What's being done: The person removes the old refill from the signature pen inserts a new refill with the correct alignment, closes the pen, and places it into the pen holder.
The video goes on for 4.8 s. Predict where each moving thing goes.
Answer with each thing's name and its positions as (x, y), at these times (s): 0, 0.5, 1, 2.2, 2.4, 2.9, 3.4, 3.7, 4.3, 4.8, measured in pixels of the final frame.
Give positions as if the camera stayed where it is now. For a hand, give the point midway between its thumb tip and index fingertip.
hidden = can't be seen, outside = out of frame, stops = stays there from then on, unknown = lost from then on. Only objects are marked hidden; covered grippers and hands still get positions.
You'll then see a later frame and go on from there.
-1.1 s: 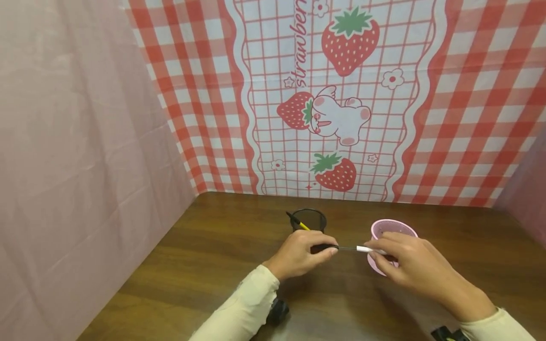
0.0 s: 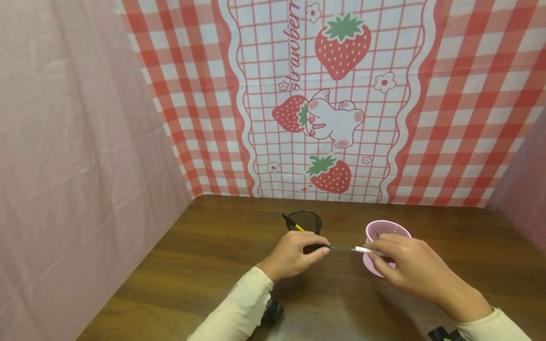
white pen barrel: (377, 253) (376, 253) (374, 253) (379, 269) (377, 272) (375, 279) (377, 282) (377, 283) (378, 285) (378, 287)
right hand: (369, 254) (368, 254) (368, 254) (380, 270) (379, 274) (377, 281) (379, 283) (380, 286) (380, 290) (380, 291)

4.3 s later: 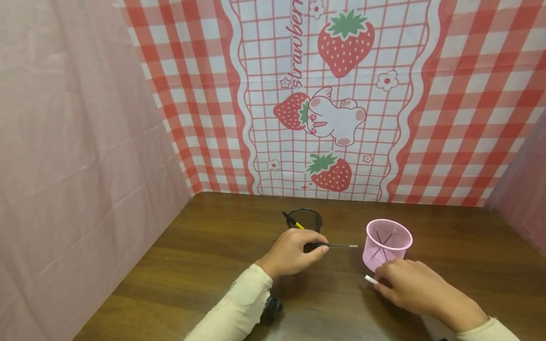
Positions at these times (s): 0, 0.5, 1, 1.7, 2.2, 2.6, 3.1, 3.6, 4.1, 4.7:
white pen barrel: (379, 284) (379, 286) (379, 287) (379, 292) (386, 296) stops
right hand: (381, 288) (381, 290) (381, 290) (381, 290) (379, 285) (375, 279) (374, 274) (371, 269) (361, 260) (362, 257)

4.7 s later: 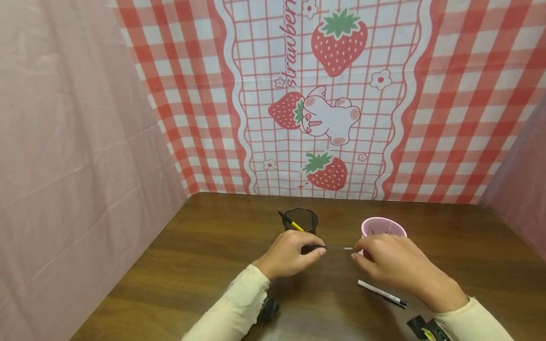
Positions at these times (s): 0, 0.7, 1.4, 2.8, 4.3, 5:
right hand: (357, 255) (355, 252) (349, 251) (352, 255) (341, 252) (344, 254)

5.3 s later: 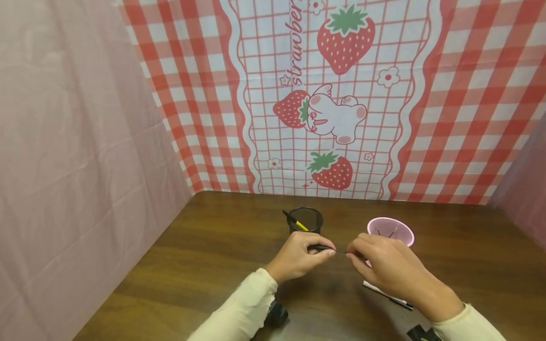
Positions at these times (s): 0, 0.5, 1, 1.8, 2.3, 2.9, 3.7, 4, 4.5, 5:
thin pen refill: (345, 252) (347, 252) (348, 255) (349, 258) (350, 257) (353, 257) (353, 259) (356, 262) (358, 262) (360, 264)

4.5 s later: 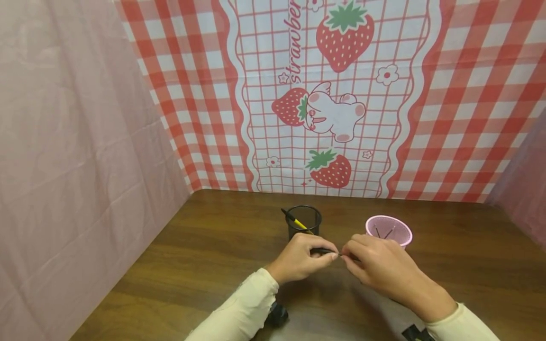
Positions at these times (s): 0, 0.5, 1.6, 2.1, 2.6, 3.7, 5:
thin pen refill: (357, 260) (358, 262) (367, 249) (375, 241) (381, 235) (395, 224) (385, 228)
right hand: (348, 256) (352, 257) (361, 244) (369, 235) (374, 228) (400, 216) (400, 215)

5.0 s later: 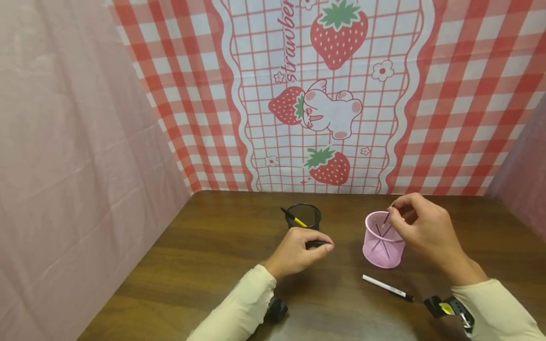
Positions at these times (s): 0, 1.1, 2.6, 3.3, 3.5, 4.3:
thin pen refill: (383, 224) (380, 223) (355, 237) (353, 241) (352, 243) (343, 260)
right hand: (398, 211) (390, 208) (352, 233) (348, 237) (347, 239) (342, 257)

